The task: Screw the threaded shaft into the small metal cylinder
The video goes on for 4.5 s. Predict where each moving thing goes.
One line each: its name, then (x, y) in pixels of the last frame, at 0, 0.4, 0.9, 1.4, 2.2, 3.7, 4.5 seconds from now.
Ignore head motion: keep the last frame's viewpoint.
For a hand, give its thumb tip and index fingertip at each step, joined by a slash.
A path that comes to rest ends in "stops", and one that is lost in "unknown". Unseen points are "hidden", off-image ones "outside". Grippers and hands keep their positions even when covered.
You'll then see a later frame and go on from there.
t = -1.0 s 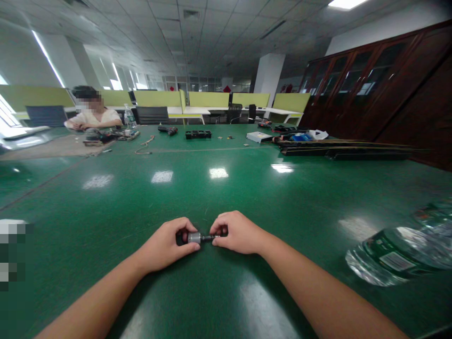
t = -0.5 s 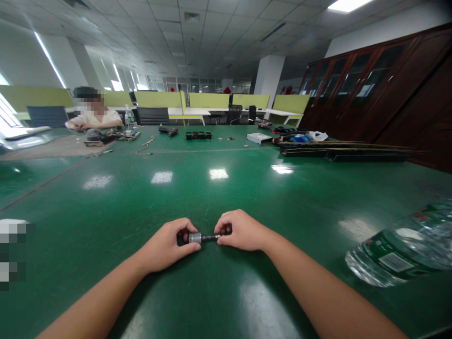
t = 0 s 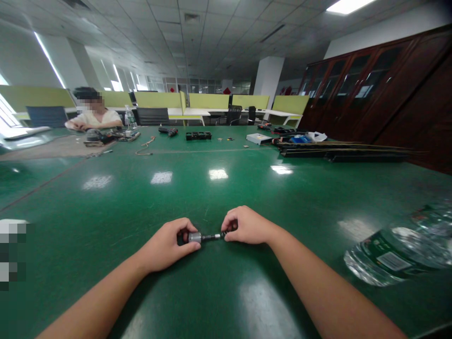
black coil spring: (229, 231) (211, 235) (211, 238) (213, 238) (218, 237) (212, 237) (212, 238)
right hand: (228, 238)/(223, 234) (204, 240)/(202, 237) (207, 245)/(204, 239) (209, 245)/(206, 241) (216, 243)/(213, 239) (206, 243)/(205, 239) (208, 244)/(202, 239)

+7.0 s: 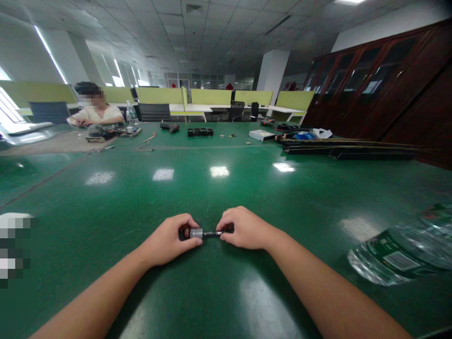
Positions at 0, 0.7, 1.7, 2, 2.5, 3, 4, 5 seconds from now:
black coil spring: (225, 231) (231, 228) (215, 233) (215, 234) (216, 234) (217, 233) (226, 231) (212, 234)
right hand: (223, 237)/(218, 235) (230, 233)/(223, 233) (211, 240)/(206, 236) (211, 239)/(204, 236) (214, 240)/(208, 236) (216, 239)/(209, 237) (222, 239)/(220, 235) (208, 239)/(205, 235)

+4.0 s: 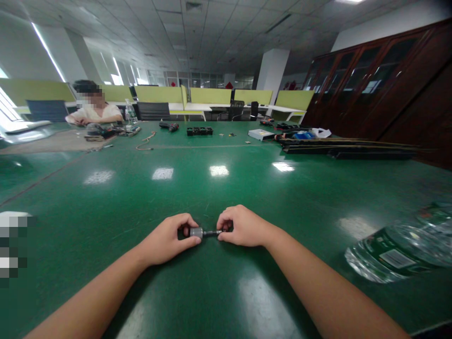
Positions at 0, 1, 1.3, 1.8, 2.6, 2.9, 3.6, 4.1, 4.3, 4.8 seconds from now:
black coil spring: (225, 230) (211, 233) (212, 235) (212, 234) (214, 235) (215, 235) (219, 234) (231, 227) (229, 227) (226, 229)
right hand: (221, 238)/(219, 233) (207, 237)/(203, 234) (206, 242)/(203, 236) (209, 241)/(206, 237) (212, 243)/(209, 237) (212, 243)/(211, 237) (215, 241)/(215, 236) (227, 234)/(226, 231) (226, 234)/(225, 231) (220, 236)/(219, 233)

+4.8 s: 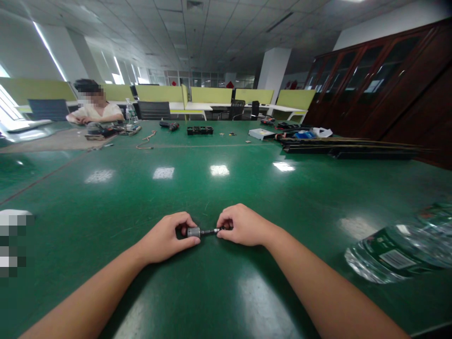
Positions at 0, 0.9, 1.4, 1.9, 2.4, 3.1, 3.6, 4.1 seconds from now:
black coil spring: (225, 228) (210, 235) (211, 235) (212, 236) (215, 235) (222, 232) (228, 229) (210, 235)
right hand: (219, 235)/(218, 232) (208, 243)/(203, 237) (207, 242)/(204, 238) (212, 241)/(207, 238) (214, 241)/(210, 237) (220, 239)/(216, 236) (226, 237)/(221, 235) (205, 242)/(203, 237)

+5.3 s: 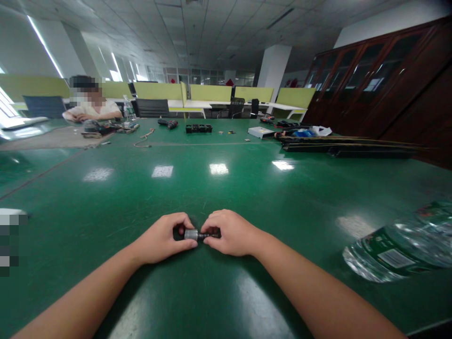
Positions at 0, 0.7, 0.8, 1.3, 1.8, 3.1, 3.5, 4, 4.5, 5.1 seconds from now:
black coil spring: (209, 235) (212, 236) (212, 235) (218, 232) (224, 228) (212, 230) stops
right hand: (208, 241)/(203, 237) (209, 242)/(208, 238) (209, 242)/(208, 237) (215, 239)/(214, 235) (220, 235)/(216, 232) (210, 241)/(205, 231) (203, 239)/(202, 234) (204, 241)/(199, 236) (206, 240)/(203, 237) (210, 240)/(205, 237)

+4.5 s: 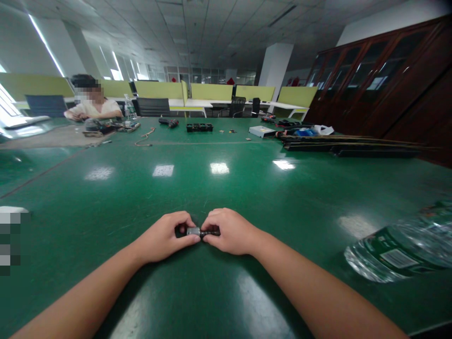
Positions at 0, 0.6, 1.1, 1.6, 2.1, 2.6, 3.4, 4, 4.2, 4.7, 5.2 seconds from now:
black coil spring: (210, 233) (212, 232) (216, 231) (221, 229) (228, 223) (227, 225) (210, 232) (209, 230) (209, 231) (210, 231) (215, 230)
right hand: (206, 238)/(203, 235) (211, 239)/(206, 236) (215, 238)/(211, 235) (218, 236)/(214, 232) (226, 232)/(222, 228) (225, 234)/(220, 230) (207, 239)/(203, 234) (205, 238)/(201, 231) (203, 238)/(201, 234) (206, 237)/(203, 234) (211, 237)/(208, 234)

